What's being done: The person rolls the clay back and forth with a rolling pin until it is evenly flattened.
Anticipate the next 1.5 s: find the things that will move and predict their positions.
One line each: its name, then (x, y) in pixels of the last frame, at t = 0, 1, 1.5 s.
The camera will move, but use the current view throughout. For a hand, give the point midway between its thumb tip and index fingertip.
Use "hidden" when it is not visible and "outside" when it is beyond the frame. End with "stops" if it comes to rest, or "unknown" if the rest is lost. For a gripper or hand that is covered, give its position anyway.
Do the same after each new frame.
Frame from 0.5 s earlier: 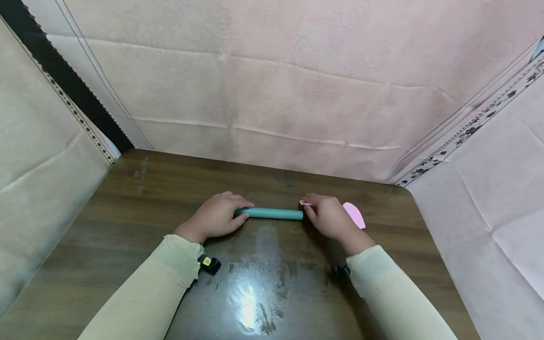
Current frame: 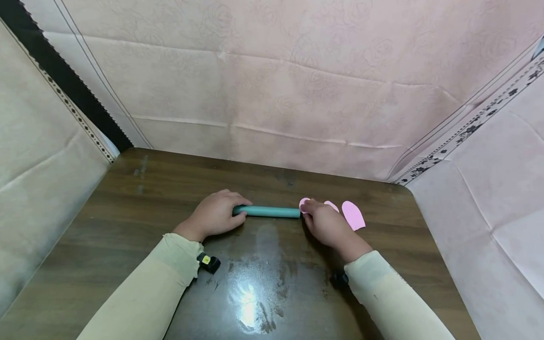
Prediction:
right hand: (299, 211) (294, 230) (308, 216)

